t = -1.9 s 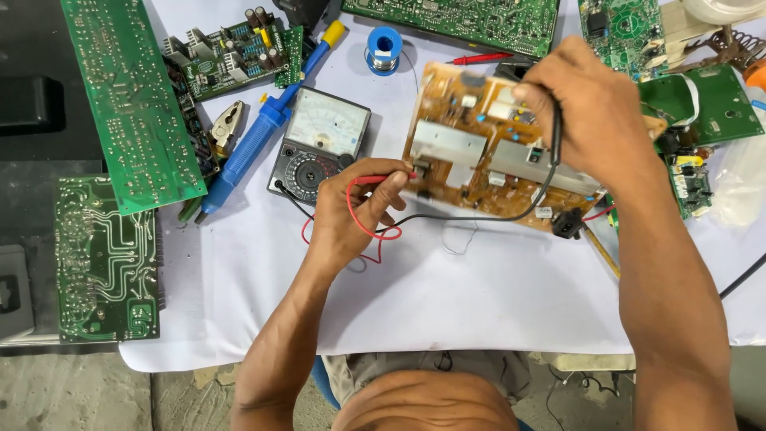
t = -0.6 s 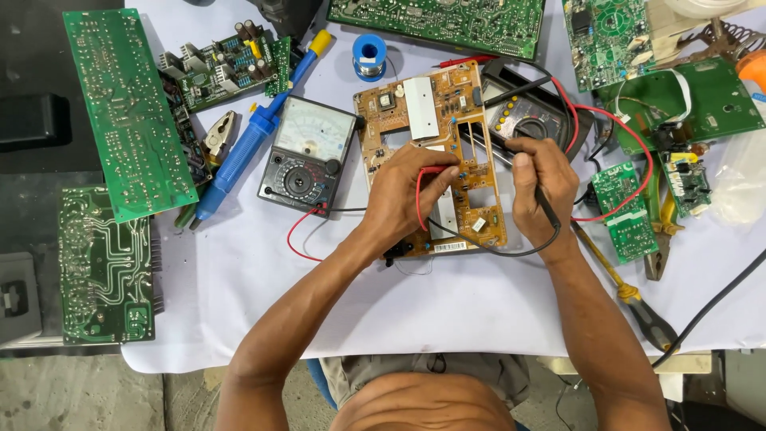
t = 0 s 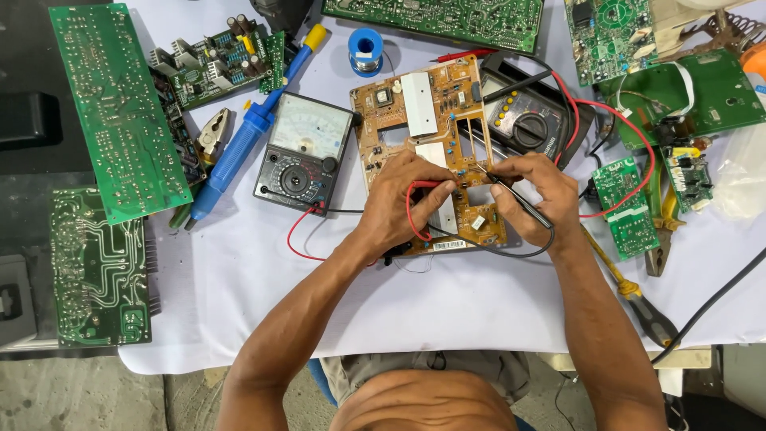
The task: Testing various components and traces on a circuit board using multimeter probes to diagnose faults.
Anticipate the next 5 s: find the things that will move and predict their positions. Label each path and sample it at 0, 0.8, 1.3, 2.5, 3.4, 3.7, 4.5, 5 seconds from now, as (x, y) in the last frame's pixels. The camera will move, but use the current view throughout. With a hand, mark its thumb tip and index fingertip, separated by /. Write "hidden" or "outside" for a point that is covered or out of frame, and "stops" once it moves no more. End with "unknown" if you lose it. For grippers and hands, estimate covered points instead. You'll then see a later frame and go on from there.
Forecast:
right hand: (493, 184)/(498, 168) (488, 191)/(488, 185) (491, 191)/(488, 188) (494, 188)/(492, 187) (486, 195)/(485, 192) (484, 199)/(483, 192) (482, 203)/(488, 193) (488, 198)/(488, 192)

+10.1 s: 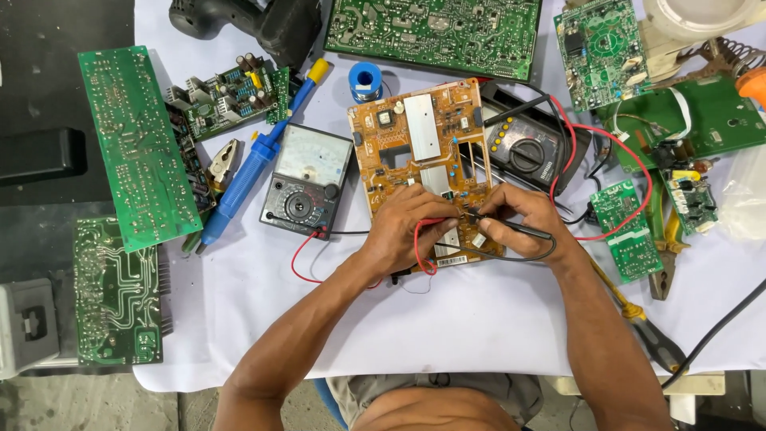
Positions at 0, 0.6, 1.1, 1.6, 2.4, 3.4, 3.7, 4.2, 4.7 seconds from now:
red multimeter probe: (436, 220) (431, 212) (435, 208) (435, 209) (437, 212) (441, 195) stops
black multimeter probe: (519, 227) (521, 227) (523, 225) (519, 222) (522, 219) (519, 212) (519, 211) (526, 214) (518, 215)
left hand: (457, 221)/(463, 216) (456, 212)/(462, 202) (454, 210)/(464, 200) (454, 209)/(462, 201) (458, 209)/(465, 202) (461, 191)/(467, 181) stops
right hand: (483, 223)/(484, 216) (487, 209)/(490, 203) (489, 210)/(489, 204) (484, 206)/(485, 200) (488, 208)/(488, 203) (491, 191)/(489, 186) stops

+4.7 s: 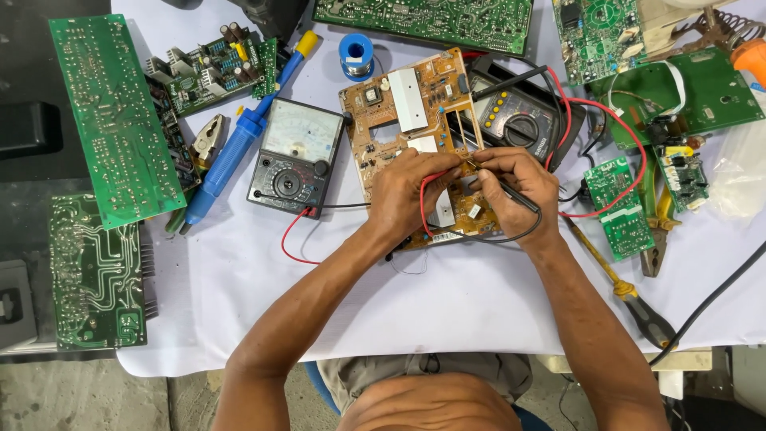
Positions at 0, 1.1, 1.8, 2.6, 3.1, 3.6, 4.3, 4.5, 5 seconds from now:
red multimeter probe: (438, 175) (436, 174) (433, 175) (458, 205) (458, 206) (450, 200) stops
black multimeter probe: (512, 193) (521, 192) (532, 188) (541, 240) (538, 248) (538, 248) (527, 249) stops
left hand: (457, 168)/(465, 159) (455, 169)/(462, 160) (456, 170)/(463, 161) (478, 207)/(482, 197) (479, 206)/(484, 195) (474, 202)/(475, 194) stops
right hand: (487, 168)/(486, 168) (491, 169)/(489, 170) (493, 171)/(490, 171) (508, 216)/(510, 215) (506, 224)/(507, 221) (506, 224)/(507, 218) (493, 229)/(498, 221) stops

